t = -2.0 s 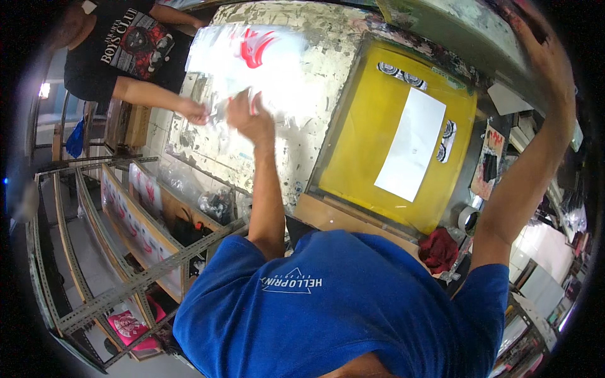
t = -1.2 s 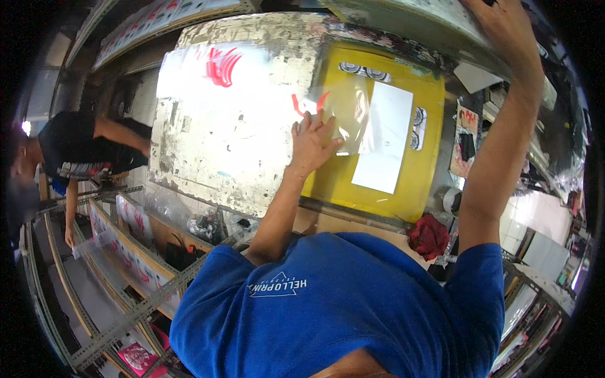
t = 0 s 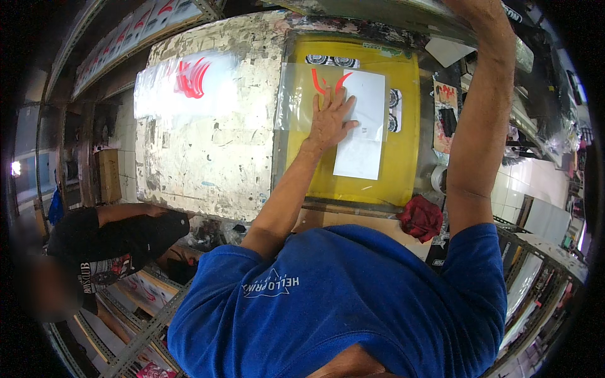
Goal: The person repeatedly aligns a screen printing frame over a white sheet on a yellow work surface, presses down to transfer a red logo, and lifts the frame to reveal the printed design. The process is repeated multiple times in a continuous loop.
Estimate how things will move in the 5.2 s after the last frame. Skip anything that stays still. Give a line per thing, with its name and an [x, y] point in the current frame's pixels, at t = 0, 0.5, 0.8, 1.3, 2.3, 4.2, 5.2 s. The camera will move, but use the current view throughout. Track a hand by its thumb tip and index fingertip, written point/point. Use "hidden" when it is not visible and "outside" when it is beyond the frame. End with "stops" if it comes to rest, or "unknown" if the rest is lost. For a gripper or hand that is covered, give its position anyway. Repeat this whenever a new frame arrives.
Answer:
ink-stained screen printing frame: [406, 13] [390, 20] [366, 83] [360, 95] [362, 90] [369, 5] outside
paint-stained squeegee: hidden hidden [362, 99] [364, 127] [375, 66] hidden hidden
clear plastic sheet with red logo: [333, 98] [332, 100] hidden hidden hidden [216, 143] [176, 168]
left hand: [356, 124]/[352, 98] [355, 105]/[331, 70] [310, 135]/[278, 104] [310, 166]/[292, 149] [302, 163]/[285, 147] [209, 126]/[198, 122] [239, 92]/[235, 93]
right hand: outside outside [378, 108]/[370, 80] [362, 135]/[352, 108] [382, 66]/[380, 42] outside outside

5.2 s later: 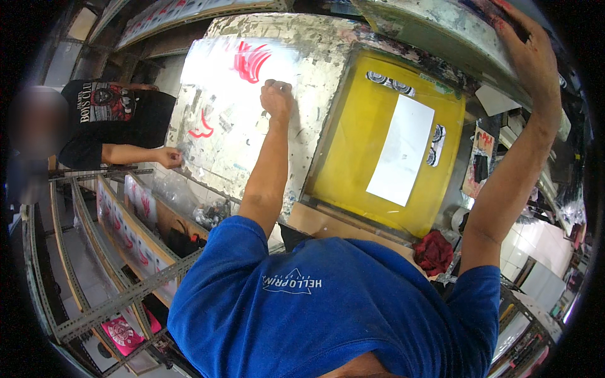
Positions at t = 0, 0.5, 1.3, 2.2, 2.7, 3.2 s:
ink-stained screen printing frame: [454, 40] [457, 43] [472, 56] [472, 72] [414, 121] [411, 122]
paint-stained squeegee: hidden hidden hidden hidden [415, 157] [418, 117]
clear plastic sheet with red logo: [255, 70] [298, 89] [380, 118] [388, 122] hidden hidden
left hand: [292, 86]/[288, 86] [327, 99]/[323, 98] [401, 147]/[405, 124] [413, 135]/[403, 96] [351, 175]/[335, 144] [345, 180]/[333, 157]
right hand: [500, 29]/[503, 11] [501, 30]/[505, 15] [493, 20]/[492, 7] [493, 43]/[492, 26] [410, 158]/[410, 133] [412, 122]/[412, 96]

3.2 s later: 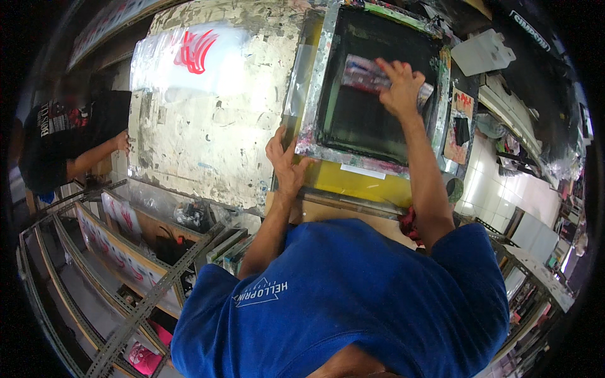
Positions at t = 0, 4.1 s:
ink-stained screen printing frame: [378, 87] [459, 32]
left hand: [315, 158]/[298, 136] [369, 114]/[369, 89]

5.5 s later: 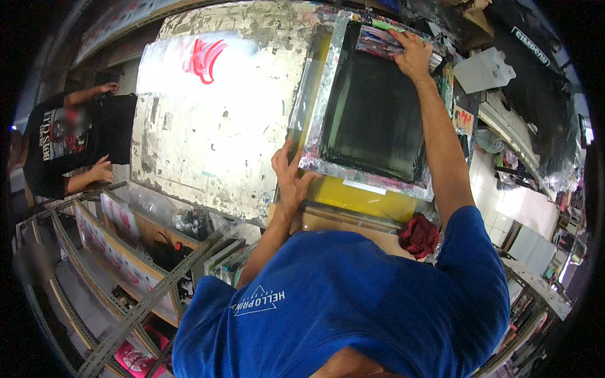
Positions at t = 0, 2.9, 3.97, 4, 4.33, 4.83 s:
ink-stained screen printing frame: [380, 106] [456, 43] [466, 56] [467, 57] [461, 58] [387, 104]
paint-stained squeegee: [397, 47] hidden hidden hidden hidden [391, 143]
clear plastic sheet with red logo: hidden [328, 122] [355, 106] [355, 107] [357, 110] hidden
left hand: [321, 173]/[303, 147] [353, 144]/[351, 122] [376, 137]/[379, 115] [376, 137]/[379, 114] [383, 132]/[386, 105] [325, 167]/[307, 139]
right hand: [394, 51]/[390, 30] [489, 4]/outside [493, 8]/outside [493, 9]/outside [486, 18]/outside [385, 143]/[384, 117]

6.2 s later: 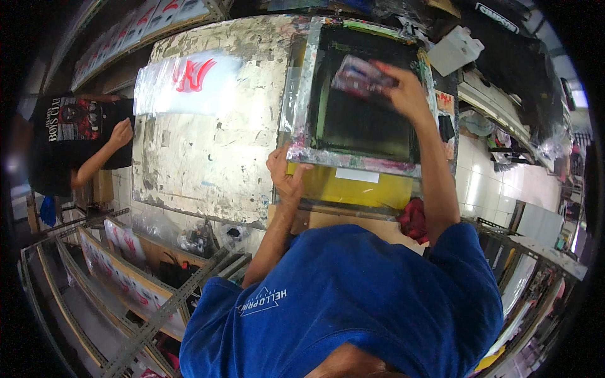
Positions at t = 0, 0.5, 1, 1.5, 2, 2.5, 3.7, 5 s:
ink-stained screen printing frame: [364, 94] [402, 36] [430, 45] [415, 24] [390, 8] [402, 20] [424, 36] [361, 102]
paint-stained squeegee: [371, 80] hidden hidden hidden hidden hidden hidden [374, 49]
clear plastic sheet with red logo: hidden [340, 111] [337, 102] [225, 137] [141, 181] [141, 181] hidden hidden
clear plastic sheet with red logo: hidden hidden hidden hidden [202, 81] [307, 112] [337, 105] hidden
left hand: [311, 163]/[289, 142] [299, 100]/[279, 91] [288, 117]/[289, 121] [182, 171]/[176, 176] [233, 105]/[227, 101] [321, 139]/[315, 118] [360, 127]/[357, 100] [315, 172]/[294, 150]
right hand: [380, 86]/[375, 61] [428, 17]/outside outside outside outside outside outside [370, 54]/[365, 33]

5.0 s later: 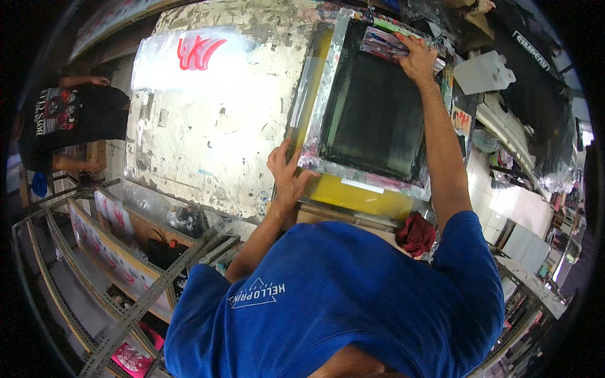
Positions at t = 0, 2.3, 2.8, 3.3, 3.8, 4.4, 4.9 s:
ink-stained screen printing frame: [378, 106] hidden [449, 36] [458, 48] [467, 60] [467, 64] [444, 66]
clear plastic sheet with red logo: hidden [232, 110] [123, 196] [123, 196] hidden hidden hidden
clear plastic sheet with red logo: hidden hidden [209, 61] [299, 110] [349, 103] [352, 104] [356, 110]
left hand: [319, 172]/[300, 146] [187, 132]/[168, 140] [233, 85]/[229, 82] [333, 135]/[328, 111] [382, 143]/[387, 118] [387, 142]/[392, 116] [387, 124]/[374, 82]

